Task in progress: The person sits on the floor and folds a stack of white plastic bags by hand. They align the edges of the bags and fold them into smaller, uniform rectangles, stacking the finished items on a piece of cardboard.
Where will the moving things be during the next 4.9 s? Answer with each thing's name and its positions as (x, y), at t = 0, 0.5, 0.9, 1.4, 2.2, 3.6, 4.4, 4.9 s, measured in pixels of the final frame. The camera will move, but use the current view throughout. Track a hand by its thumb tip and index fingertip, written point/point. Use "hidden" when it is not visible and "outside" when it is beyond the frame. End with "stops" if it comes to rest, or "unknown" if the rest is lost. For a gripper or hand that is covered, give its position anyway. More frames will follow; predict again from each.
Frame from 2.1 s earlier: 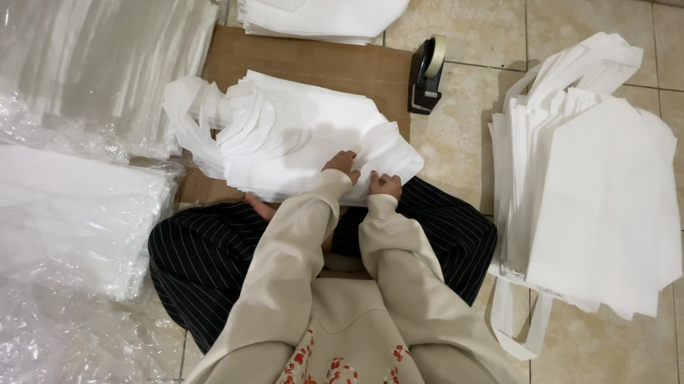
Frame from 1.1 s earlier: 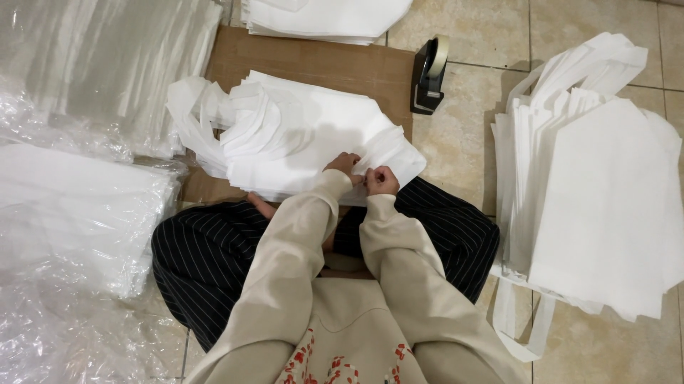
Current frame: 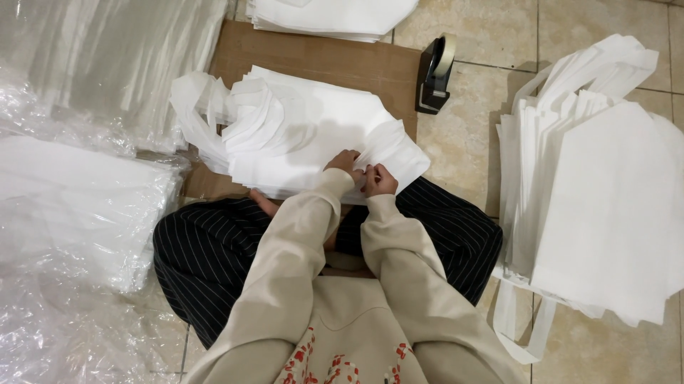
right hand: (371, 167)/(367, 178) (382, 177)/(400, 171) (370, 162)/(369, 170) (377, 162)/(374, 172) (373, 161)/(371, 171) (369, 158)/(374, 164) (384, 172)/(402, 165) (386, 165)/(392, 157)

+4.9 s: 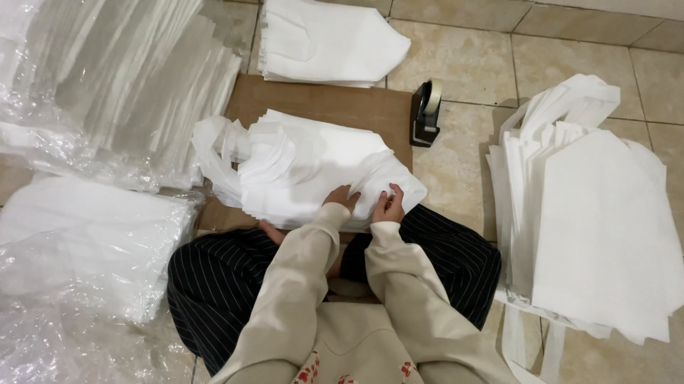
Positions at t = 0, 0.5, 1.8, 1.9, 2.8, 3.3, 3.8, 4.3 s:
small batch of white bags: (323, 170) (322, 168) (324, 169) (324, 169) (324, 166) (451, 168) (613, 261) (615, 244)
left hand: (361, 192)/(350, 187) (369, 202)/(358, 193) (360, 201)/(355, 192) (363, 205)/(357, 194) (366, 209)/(366, 203) (372, 209)/(383, 188) (515, 206)/(554, 195) (426, 194)/(428, 167)
right hand: (386, 193)/(391, 186) (371, 193)/(376, 193) (380, 187)/(391, 185) (367, 188)/(381, 185) (388, 190)/(405, 193) (505, 223)/(529, 212) (636, 344)/outside (589, 295)/(664, 313)

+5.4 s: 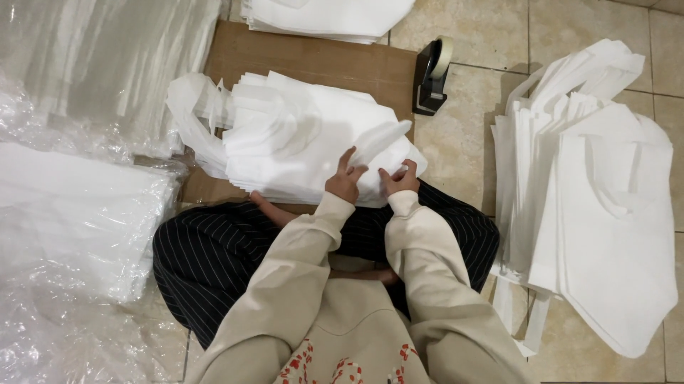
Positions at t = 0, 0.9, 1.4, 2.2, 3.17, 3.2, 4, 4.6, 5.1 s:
left hand: (353, 177)/(365, 168) (355, 166)/(353, 162) (354, 175)/(384, 167) (368, 182)/(364, 177) (366, 175)/(380, 156) (366, 174)/(378, 153) (373, 178)/(376, 154) (356, 174)/(367, 145) (368, 186)/(363, 169)
right hand: (381, 170)/(403, 164) (379, 175)/(389, 173) (377, 177)/(379, 178) (384, 171)/(400, 164) (387, 167)/(409, 165) (388, 169)/(408, 166) (385, 174)/(408, 152) (395, 175)/(402, 166) (381, 173)/(384, 173)

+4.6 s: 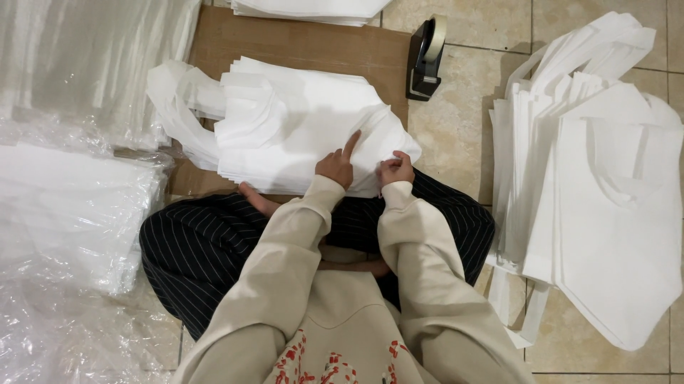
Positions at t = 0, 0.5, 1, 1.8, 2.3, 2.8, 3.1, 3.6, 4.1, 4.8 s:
left hand: (345, 163)/(355, 133) (359, 175)/(354, 158) (347, 165)/(343, 164) (364, 185)/(347, 166) (354, 167)/(343, 165) (337, 153)/(358, 138) (359, 168)/(352, 159) (353, 164)/(338, 164) (345, 171)/(355, 161) (352, 179)/(347, 173)
right hand: (387, 164)/(394, 154) (372, 162)/(375, 161) (372, 164)/(371, 164) (383, 161)/(391, 153) (381, 163)/(386, 152) (375, 163)/(384, 153) (376, 164)/(378, 147) (381, 162)/(385, 151) (375, 165)/(381, 141) (391, 166)/(397, 157)

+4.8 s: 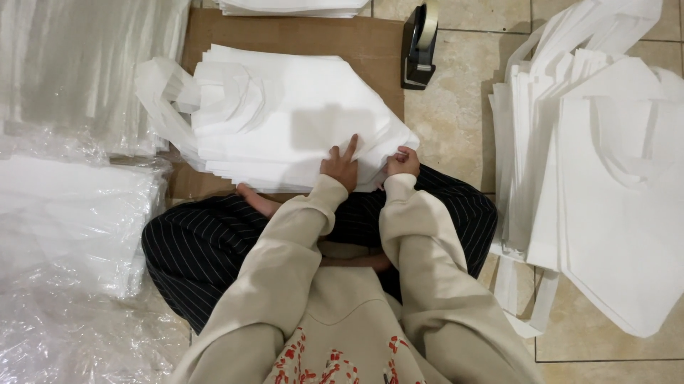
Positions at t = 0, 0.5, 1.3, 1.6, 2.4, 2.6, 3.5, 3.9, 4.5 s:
thick stack of white bags: (297, 117) (298, 116) (294, 116) (297, 118) (327, 136) (330, 138) (321, 111) (334, 109) (310, 134)
left hand: (351, 174)/(346, 168) (345, 167)/(341, 169) (339, 159)/(333, 153) (296, 138)/(289, 124) (276, 137)/(255, 138) (274, 139)/(254, 145) (262, 139)/(237, 126) (264, 139)/(239, 127) (270, 173)/(241, 131)
right hand: (391, 159)/(397, 150) (390, 162)/(401, 149) (377, 127)/(401, 135) (380, 131)/(403, 122) (401, 144)/(429, 144) (402, 145)/(428, 144) (389, 148)/(391, 133) (417, 120)/(423, 130) (388, 162)/(425, 139)

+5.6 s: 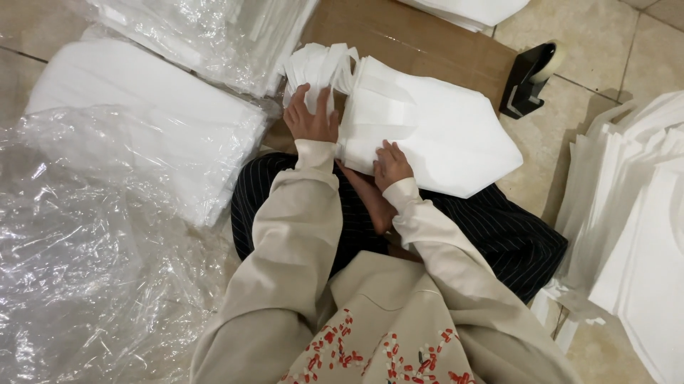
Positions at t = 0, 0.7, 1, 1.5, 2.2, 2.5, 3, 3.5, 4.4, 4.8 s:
left hand: (336, 107)/(325, 90) (325, 106)/(328, 92) (318, 107)/(321, 85) (346, 108)/(337, 88) (342, 106)/(327, 85) (341, 103)/(324, 84) (313, 110)/(302, 93) (314, 110)/(302, 94) (338, 102)/(321, 86) (336, 100)/(318, 89)
right hand: (377, 162)/(378, 151) (369, 155)/(394, 128) (353, 170)/(358, 133) (430, 145)/(437, 124) (477, 140)/(488, 125) (474, 139)/(485, 124) (365, 149)/(348, 127) (354, 156)/(354, 131) (401, 151)/(387, 130) (421, 149)/(414, 126)

